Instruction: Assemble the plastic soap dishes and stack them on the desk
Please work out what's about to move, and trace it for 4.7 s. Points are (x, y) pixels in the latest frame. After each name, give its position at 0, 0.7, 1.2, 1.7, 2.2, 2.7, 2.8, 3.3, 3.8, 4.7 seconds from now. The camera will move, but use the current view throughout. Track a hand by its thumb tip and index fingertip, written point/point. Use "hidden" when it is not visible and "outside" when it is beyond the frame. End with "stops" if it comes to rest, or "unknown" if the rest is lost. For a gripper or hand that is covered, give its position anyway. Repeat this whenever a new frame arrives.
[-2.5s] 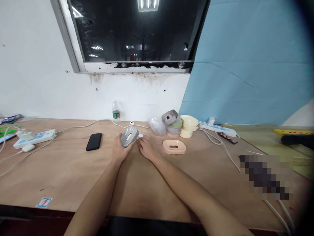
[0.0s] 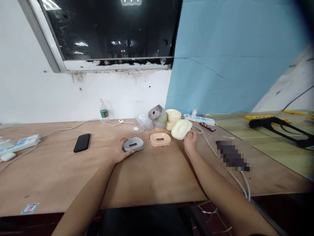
gray slotted soap dish insert: (133, 145) (135, 139) (138, 139) stops
left hand: (132, 150)/(128, 139) (131, 147)/(128, 138) (119, 149)/(111, 145) (120, 153)/(111, 147) (121, 157)/(111, 150) unknown

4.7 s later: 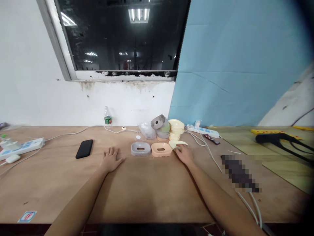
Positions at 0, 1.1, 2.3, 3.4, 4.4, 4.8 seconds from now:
gray slotted soap dish insert: (141, 149) (141, 149) (166, 148) (152, 153) (136, 158) (137, 161)
cream soap dish base: (178, 145) (144, 161) (137, 162) (135, 161) (134, 167) (136, 169)
left hand: (124, 158)/(118, 148) (121, 153)/(119, 148) (135, 164)/(135, 161) (134, 166)/(132, 153) (133, 161)/(131, 149) (134, 167)/(133, 153)
right hand: (176, 148)/(176, 145) (144, 170)/(142, 167) (154, 150)/(153, 150) (150, 156)/(149, 146) (136, 168)/(137, 153) (136, 172)/(136, 154)

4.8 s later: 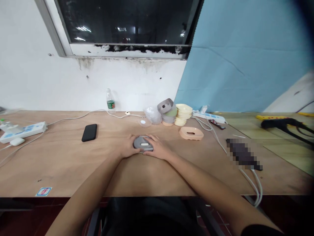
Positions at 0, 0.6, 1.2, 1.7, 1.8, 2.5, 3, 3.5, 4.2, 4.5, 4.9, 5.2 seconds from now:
gray slotted soap dish insert: (144, 144) (139, 141) (140, 141) (140, 141) (140, 141) (139, 140) (134, 142) (127, 133) (107, 124) (104, 123) stops
clear soap dish lid: (143, 122) (143, 122) (149, 126) (140, 133) (140, 135) (139, 137) (133, 139) (127, 130) (106, 122) (104, 121) stops
left hand: (142, 150)/(140, 137) (136, 146)/(133, 134) (134, 139)/(130, 128) (134, 136)/(131, 138) (133, 136)/(129, 142) (132, 137)/(128, 146) (125, 132)/(123, 128) (131, 141)/(132, 132) (116, 132)/(108, 123) (117, 131)/(106, 123) (127, 139)/(125, 131) (128, 140)/(126, 134)
right hand: (144, 155)/(143, 138) (145, 131)/(145, 127) (157, 133)/(158, 130) (151, 128)/(150, 132) (149, 128)/(148, 132) (146, 132)/(146, 135) (143, 137)/(147, 144) (145, 136)/(146, 141) (150, 132)/(149, 135) (167, 125)/(165, 125) (179, 127)/(180, 125) (184, 116)/(187, 112)

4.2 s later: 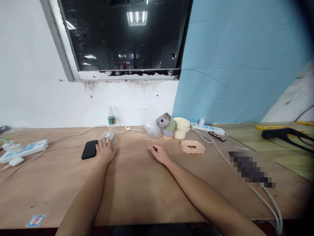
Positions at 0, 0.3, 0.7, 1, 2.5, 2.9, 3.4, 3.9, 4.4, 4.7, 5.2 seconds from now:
cream soap dish base: (182, 122) (182, 122) (182, 122) (182, 122) (146, 158) (146, 162) (146, 162) (146, 162) (147, 165) hidden hidden
gray slotted soap dish insert: (163, 120) (163, 120) (163, 120) (163, 120) (162, 120) (156, 119) (141, 149) (147, 155) stops
clear soap dish lid: hidden hidden hidden hidden hidden hidden (116, 142) (116, 142) (116, 142) (117, 143) (141, 145)
left hand: (116, 147)/(109, 139) (117, 147)/(106, 138) (128, 155)/(125, 146) (128, 155)/(126, 149) (140, 163)/(138, 152) (137, 158)/(133, 144) (132, 151)/(130, 141) (140, 156)/(140, 150) (138, 155)/(137, 149) (118, 150)/(117, 148) (132, 146)/(131, 141)
right hand: (150, 147)/(150, 150) (166, 139)/(165, 139) (179, 140)/(180, 138) (183, 129)/(185, 126) (161, 130)/(162, 122) (159, 132)/(160, 130) (150, 156)/(151, 152) (157, 151)/(154, 147) (157, 155)/(153, 150) (157, 154)/(153, 150) (155, 149)/(154, 145)

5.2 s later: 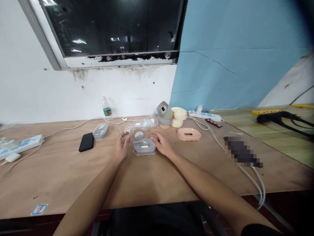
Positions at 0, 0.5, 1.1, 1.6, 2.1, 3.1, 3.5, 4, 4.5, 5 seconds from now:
gray slotted soap dish insert: (101, 132) (101, 132) (101, 132) (101, 132) (101, 132) (101, 132) (101, 135) (101, 137) (101, 137) (100, 139)
clear soap dish lid: (101, 129) (101, 129) (101, 129) (101, 129) (101, 129) (101, 129) (101, 131) (102, 133) (101, 133) (99, 136)
gray slotted soap dish insert: (145, 147) (145, 147) (145, 146) (132, 146) (109, 144) (114, 140) (115, 140) (116, 140) (116, 139) (115, 137)
clear soap dish lid: (138, 135) (146, 142) (145, 143) (132, 142) (109, 141) (114, 136) (114, 136) (115, 136) (115, 135) (115, 133)
left hand: (128, 137)/(127, 132) (137, 142)/(136, 147) (137, 143)/(136, 146) (127, 138)/(126, 139) (105, 138)/(106, 137) (107, 135)/(104, 130) (111, 137)/(107, 133) (110, 135)/(106, 134) (116, 136)/(111, 133) (119, 135)/(117, 131)
right hand: (152, 138)/(151, 134) (153, 136)/(155, 142) (153, 137)/(155, 146) (148, 143)/(152, 148) (148, 146)/(150, 147) stops

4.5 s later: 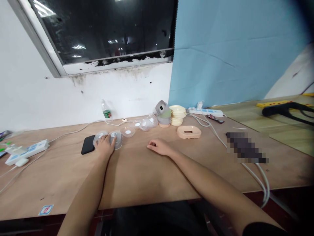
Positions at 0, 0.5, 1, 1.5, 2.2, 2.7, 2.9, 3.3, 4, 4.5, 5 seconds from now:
peach slotted soap dish insert: (189, 132) (189, 132) (189, 133) (154, 142) (152, 146) stops
left hand: (115, 138)/(111, 135) (119, 137)/(116, 133) (139, 146)/(136, 142) (137, 145)/(134, 138) (136, 145)/(132, 139) (136, 141)/(129, 135) (135, 141)/(129, 136) (135, 142)/(130, 137) (136, 143)/(132, 137) stops
right hand: (148, 147)/(149, 147) (149, 145)/(150, 146) (172, 132)/(177, 131) (151, 141)/(151, 137) (158, 133)/(157, 133) (158, 134)/(157, 136) (158, 133)/(158, 136) (157, 134)/(157, 136) (170, 127)/(169, 128) (181, 115)/(184, 109) (180, 112)/(182, 109)

